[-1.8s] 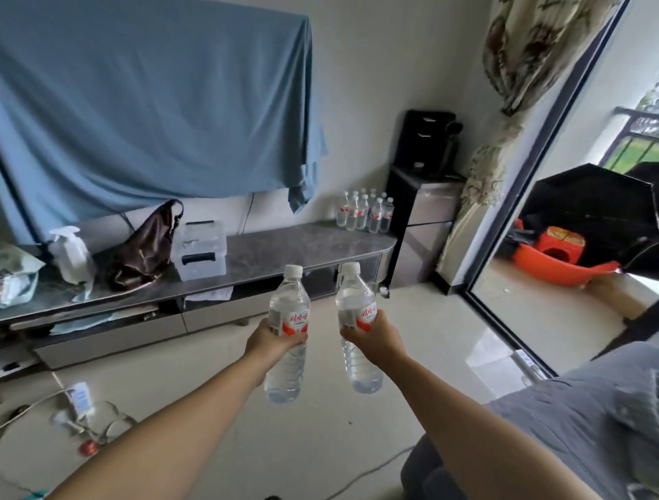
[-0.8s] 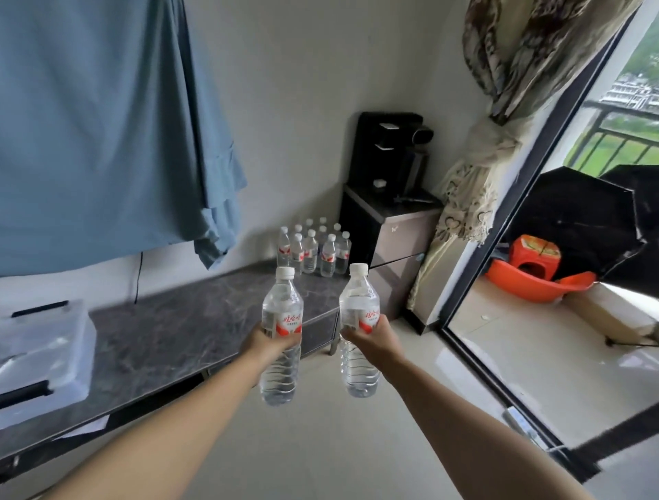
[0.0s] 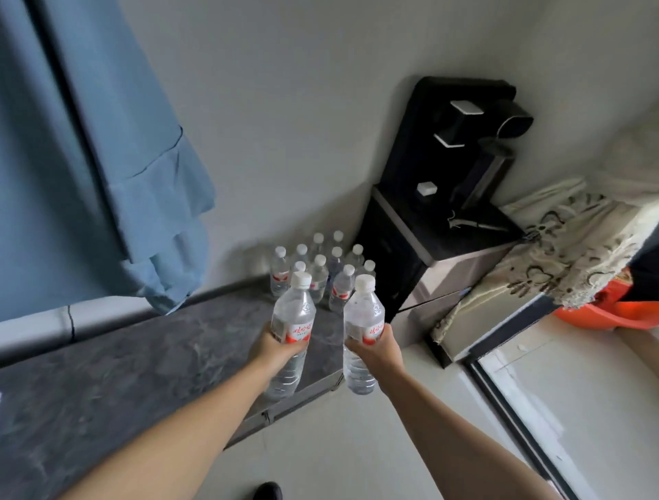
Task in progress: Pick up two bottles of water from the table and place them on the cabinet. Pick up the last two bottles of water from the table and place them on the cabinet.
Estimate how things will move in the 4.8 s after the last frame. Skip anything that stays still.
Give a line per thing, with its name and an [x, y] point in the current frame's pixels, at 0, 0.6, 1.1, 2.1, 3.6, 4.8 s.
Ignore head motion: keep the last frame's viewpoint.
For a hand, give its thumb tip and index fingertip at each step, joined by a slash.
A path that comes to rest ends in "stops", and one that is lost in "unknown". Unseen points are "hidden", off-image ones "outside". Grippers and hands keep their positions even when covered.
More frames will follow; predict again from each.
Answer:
clear water bottle with red label: [291, 332] [303, 301] [302, 307] [302, 290] hidden hidden
clear water bottle with red label: [362, 332] [333, 299] [327, 297] [322, 285] hidden hidden
left hand: [310, 343]/[291, 331] [316, 309]/[302, 303] [313, 313]/[297, 303] [287, 302]/[275, 287] unknown
right hand: [342, 341]/[363, 331] [321, 307]/[334, 299] [314, 305]/[327, 294] [326, 305]/[329, 294] unknown

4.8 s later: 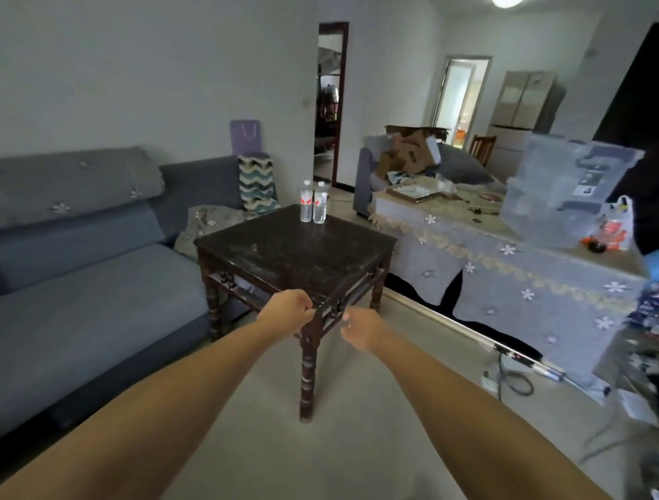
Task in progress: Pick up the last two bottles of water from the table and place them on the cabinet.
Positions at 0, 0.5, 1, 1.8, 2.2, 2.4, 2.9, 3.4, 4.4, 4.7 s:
clear water bottle with red label: [306, 202] [306, 202] [306, 202] [306, 202] [306, 202] [306, 202] [309, 203] [308, 210] [335, 241] [365, 253]
clear water bottle with red label: [320, 203] [320, 203] [320, 203] [320, 203] [320, 203] [320, 203] [323, 203] [320, 207] [350, 253] [369, 268]
left hand: [310, 309]/[309, 306] [285, 257]/[285, 257] [267, 221]/[269, 221] [303, 204]/[303, 204] [305, 210]/[300, 206] [306, 212]/[297, 208] [313, 210]/[308, 206] [313, 214]/[307, 213] [340, 247]/[339, 246] [362, 260]/[370, 262]
right hand: [345, 326]/[346, 331] [301, 272]/[305, 269] [278, 227]/[283, 225] [317, 204]/[319, 204] [319, 211]/[322, 213] [317, 213]/[326, 213] [313, 208]/[326, 205] [311, 210]/[321, 208] [342, 248]/[358, 255] [362, 264]/[376, 273]

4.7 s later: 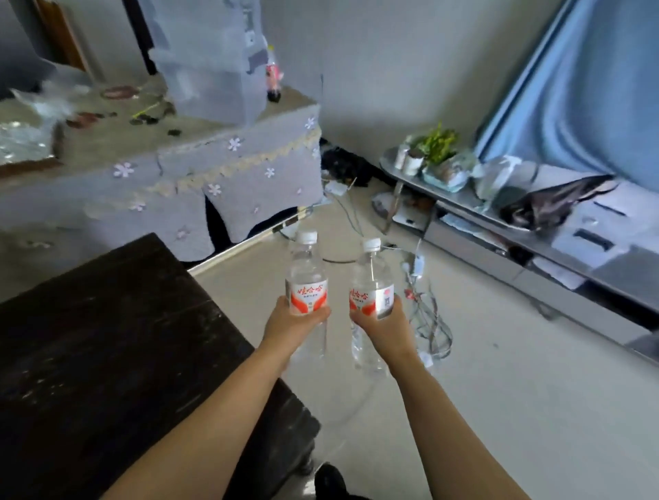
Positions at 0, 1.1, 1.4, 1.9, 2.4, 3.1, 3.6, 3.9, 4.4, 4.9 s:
clear water bottle with red label: [307, 296] outside outside outside outside outside outside outside outside outside
clear water bottle with red label: [371, 302] outside outside outside outside outside outside outside outside outside
left hand: [332, 307]/[309, 295] outside outside outside outside outside outside outside outside outside
right hand: [351, 309]/[373, 296] outside outside outside outside outside outside outside outside outside

